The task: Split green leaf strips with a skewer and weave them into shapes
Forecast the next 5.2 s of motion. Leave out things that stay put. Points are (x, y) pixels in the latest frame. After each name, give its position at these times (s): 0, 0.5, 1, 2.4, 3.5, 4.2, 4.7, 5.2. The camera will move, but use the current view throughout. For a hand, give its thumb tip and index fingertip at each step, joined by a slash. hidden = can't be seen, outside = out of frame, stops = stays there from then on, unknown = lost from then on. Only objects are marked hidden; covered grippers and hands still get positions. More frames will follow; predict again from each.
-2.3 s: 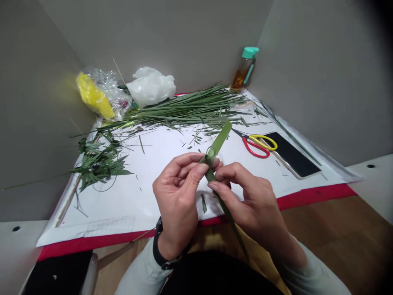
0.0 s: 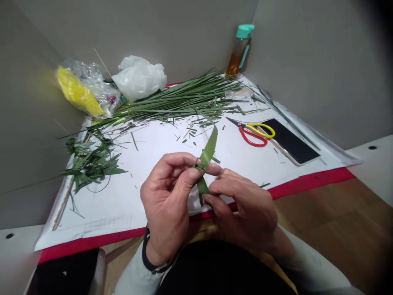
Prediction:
green palm leaf weaving: (202, 168) (209, 176) (213, 170) (216, 172) (215, 158) (231, 148) (211, 156) (217, 163)
left hand: (200, 162)/(199, 164) (204, 171)/(202, 171) (211, 171)/(205, 156) (208, 170)/(218, 172) (212, 159)/(212, 155) (228, 156)/(236, 154) (213, 155)/(218, 157) (216, 160)/(224, 163)
right hand: (209, 193)/(208, 201) (212, 196)/(212, 203) (220, 185)/(224, 174) (219, 173)/(220, 176) (217, 159)/(221, 162) (233, 149)/(258, 134) (214, 174)/(219, 168) (220, 186)/(219, 171)

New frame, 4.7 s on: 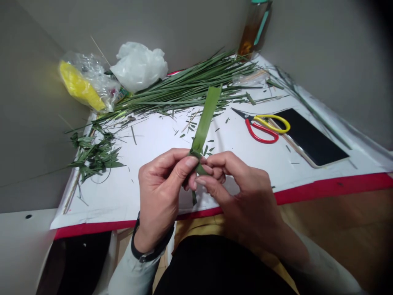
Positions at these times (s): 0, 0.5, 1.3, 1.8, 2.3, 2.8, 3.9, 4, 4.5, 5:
green palm leaf weaving: (196, 157) (201, 166) (204, 171) (197, 170) (175, 141) (187, 144) (184, 154) (186, 155) (198, 163) (193, 163)
left hand: (197, 156)/(203, 159) (200, 163)/(207, 167) (202, 172)/(207, 173) (195, 172)/(199, 175) (180, 135)/(186, 140) (190, 140)/(191, 146) (186, 156)/(188, 161) (186, 158)/(188, 165) (196, 166)/(197, 172) (198, 161)/(195, 164)
right hand: (200, 177)/(204, 171) (206, 190)/(200, 176) (208, 192)/(205, 164) (202, 193)/(201, 174) (197, 207)/(187, 198) (184, 193)/(186, 208) (204, 182)/(201, 194) (202, 184)/(201, 197) (205, 193)/(204, 205) (213, 187)/(213, 197)

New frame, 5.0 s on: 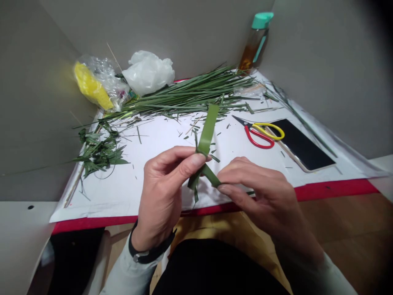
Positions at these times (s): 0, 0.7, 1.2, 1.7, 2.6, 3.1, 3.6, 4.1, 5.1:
green palm leaf weaving: (202, 157) (216, 163) (212, 160) (206, 154) (155, 164) (152, 171) (110, 149) (112, 140) (125, 171)
left hand: (208, 153)/(206, 155) (210, 161)/(203, 156) (209, 160)/(207, 161) (209, 156)/(204, 147) (144, 163)/(139, 170) (139, 173)/(132, 180) (129, 143)/(128, 148) (104, 142)/(107, 145) (124, 169)/(119, 168)
right hand: (218, 179)/(218, 187) (217, 154)/(227, 168) (213, 153)/(223, 168) (209, 150)/(215, 164) (209, 126)/(189, 116) (187, 69)/(169, 77) (170, 138)/(153, 136) (190, 177)/(172, 193) (130, 161)/(136, 163)

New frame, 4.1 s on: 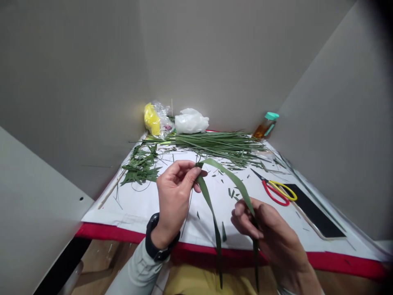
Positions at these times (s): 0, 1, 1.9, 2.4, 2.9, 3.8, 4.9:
green palm leaf weaving: (201, 166) (221, 189) (213, 183) (211, 183) (207, 180) (207, 182) (213, 188)
left hand: (203, 167)/(198, 168) (221, 188)/(214, 186) (213, 186)/(209, 173) (212, 186)/(210, 173) (207, 183)/(205, 172) (210, 185)/(206, 173) (213, 187)/(211, 180)
right hand: (257, 207)/(234, 217) (230, 184)/(227, 186) (224, 192)/(217, 195) (226, 196)/(216, 193) (224, 205)/(215, 197) (217, 195)/(213, 172) (231, 212)/(227, 206)

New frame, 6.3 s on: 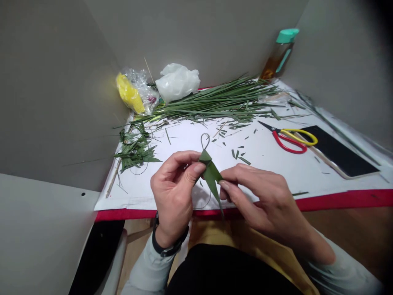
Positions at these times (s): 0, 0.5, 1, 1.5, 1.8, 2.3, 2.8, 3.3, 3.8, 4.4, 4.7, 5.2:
green palm leaf weaving: (207, 161) (207, 157) (204, 155) (200, 144) (206, 131) (215, 128) (222, 134) (226, 141) (229, 144) (218, 148) (218, 152) (214, 154)
left hand: (203, 163)/(201, 159) (203, 155)/(203, 146) (200, 155)/(201, 147) (198, 140)/(200, 142) (207, 141)/(207, 136) (214, 153)/(213, 135) (215, 158)/(217, 146) (214, 157)/(224, 165) (217, 160)/(225, 168) (221, 152)/(215, 155) (217, 153)/(213, 146) (219, 153)/(222, 156)
right hand: (223, 184)/(220, 193) (228, 170)/(221, 170) (209, 172)/(210, 172) (210, 159)/(206, 170) (214, 146)/(210, 155) (223, 142)/(220, 147) (229, 144)/(224, 149) (233, 141)/(227, 158) (238, 141)/(243, 169) (228, 157)/(231, 173) (227, 161)/(230, 180) (223, 165)/(225, 183)

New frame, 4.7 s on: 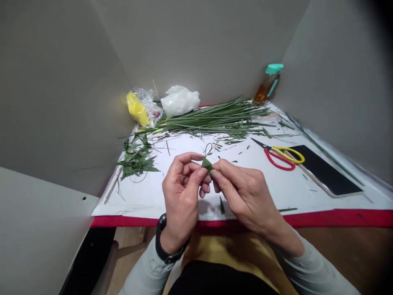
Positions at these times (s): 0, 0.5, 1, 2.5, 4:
green palm leaf weaving: (207, 165) (204, 167) (203, 174) (198, 166) (201, 177)
left hand: (206, 166)/(202, 160) (208, 166)/(210, 169) (203, 168)/(201, 176) (196, 165)/(197, 169) (203, 173)/(200, 183)
right hand: (214, 173)/(216, 190) (212, 176)/(213, 192) (210, 181)/(209, 198) (203, 170)/(200, 179) (205, 179)/(202, 188)

